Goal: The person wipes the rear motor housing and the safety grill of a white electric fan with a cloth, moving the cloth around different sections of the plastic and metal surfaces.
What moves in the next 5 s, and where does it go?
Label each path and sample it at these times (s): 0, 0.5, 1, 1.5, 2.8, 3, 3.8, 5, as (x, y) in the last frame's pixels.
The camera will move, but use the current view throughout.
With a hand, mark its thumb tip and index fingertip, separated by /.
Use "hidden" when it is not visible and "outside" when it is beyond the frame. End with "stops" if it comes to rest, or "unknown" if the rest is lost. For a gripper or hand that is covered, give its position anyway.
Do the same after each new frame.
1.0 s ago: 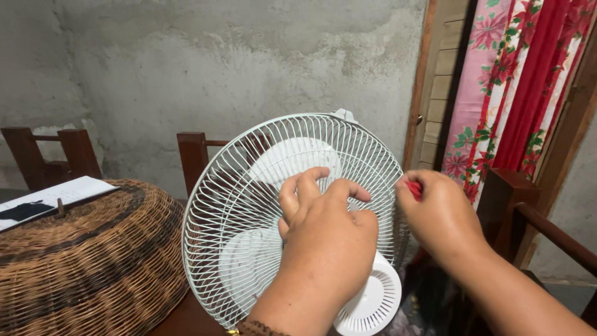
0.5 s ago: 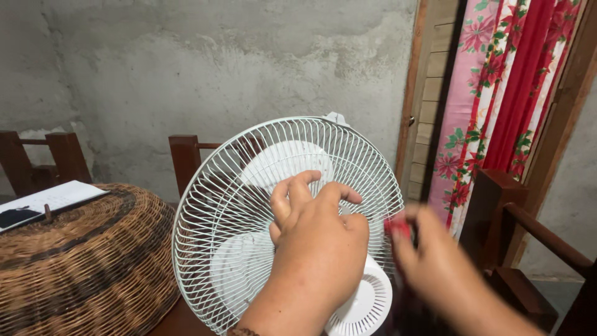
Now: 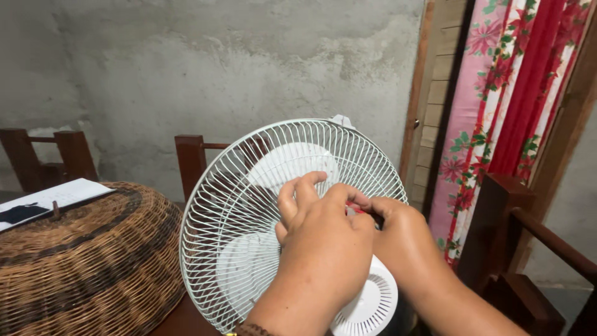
white electric fan: (297, 237) (300, 236) (301, 239) (300, 235) (300, 234) (300, 235) (318, 231) (309, 229)
small red cloth: (360, 210) (379, 201) (381, 194) (396, 207) (374, 188) hidden hidden (352, 195)
left hand: (360, 222)/(358, 204) (362, 221)/(362, 205) (366, 220)/(365, 200) (361, 220)/(361, 200) (361, 212)/(332, 175) (360, 216)/(333, 180) (315, 196)/(305, 169) (356, 234)/(337, 214)
right hand: (361, 215)/(366, 199) (365, 202)/(376, 195) (369, 197)/(375, 187) (371, 219)/(378, 218) (368, 192)/(370, 184) (359, 190)/(364, 182) (360, 201)/(338, 199) (352, 203)/(353, 193)

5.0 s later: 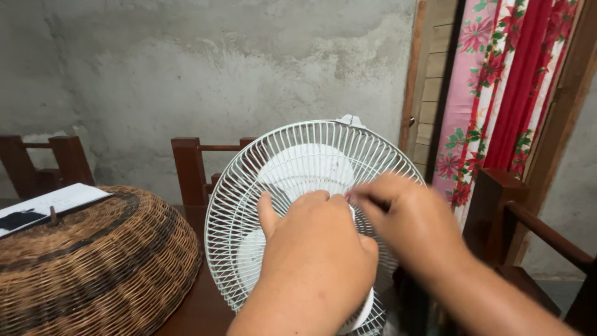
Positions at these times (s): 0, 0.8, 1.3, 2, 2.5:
small red cloth: (357, 198) hidden hidden (408, 166) hidden
left hand: (363, 237)/(343, 217) (360, 229)/(346, 223) (369, 233)/(348, 215) (371, 235)/(345, 225) (375, 235)/(348, 221)
right hand: (358, 206)/(358, 195) (374, 216)/(365, 202) (372, 213)/(364, 205) (419, 181)/(413, 165) (388, 197)/(374, 190)

